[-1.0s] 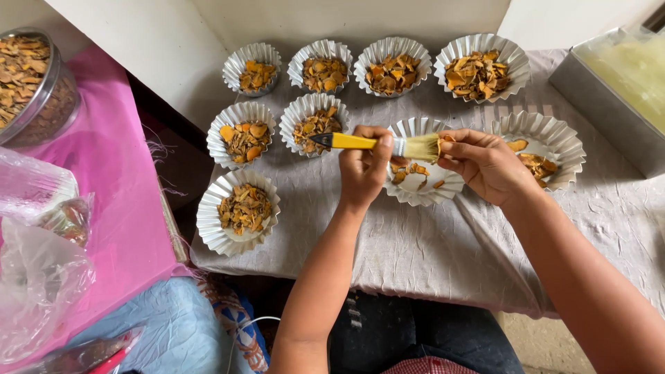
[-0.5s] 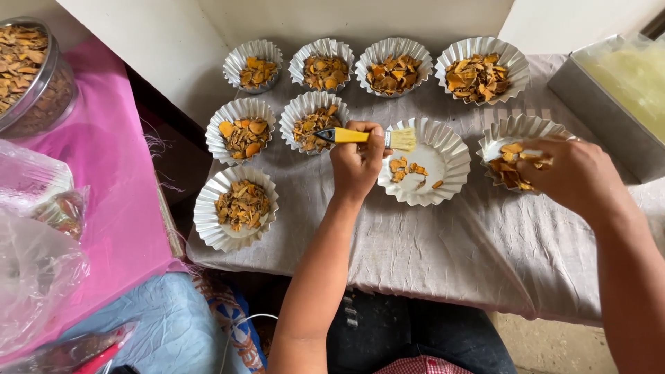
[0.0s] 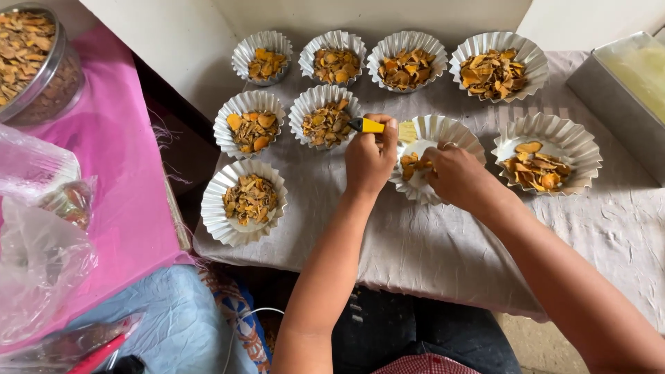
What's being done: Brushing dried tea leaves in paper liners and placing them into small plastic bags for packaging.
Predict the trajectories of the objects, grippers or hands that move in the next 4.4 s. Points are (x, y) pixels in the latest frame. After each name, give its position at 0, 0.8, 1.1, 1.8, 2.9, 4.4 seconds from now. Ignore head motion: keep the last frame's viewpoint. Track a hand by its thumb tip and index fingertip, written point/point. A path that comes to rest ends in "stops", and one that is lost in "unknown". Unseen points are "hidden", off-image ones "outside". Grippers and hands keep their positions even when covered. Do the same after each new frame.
yellow-handled paintbrush: (382, 128) (377, 127) (378, 141) (378, 135) stops
small bunch of dried orange slices: (414, 164) (421, 161) (450, 141) (537, 157) hidden hidden
small dried orange bits: hidden hidden (428, 170) (428, 170) (414, 161) hidden
right hand: (428, 179)/(425, 166) (425, 169)/(425, 161) (449, 138)/(453, 135) (547, 157)/(546, 148) (417, 166)/(414, 159) (471, 160)/(468, 149)

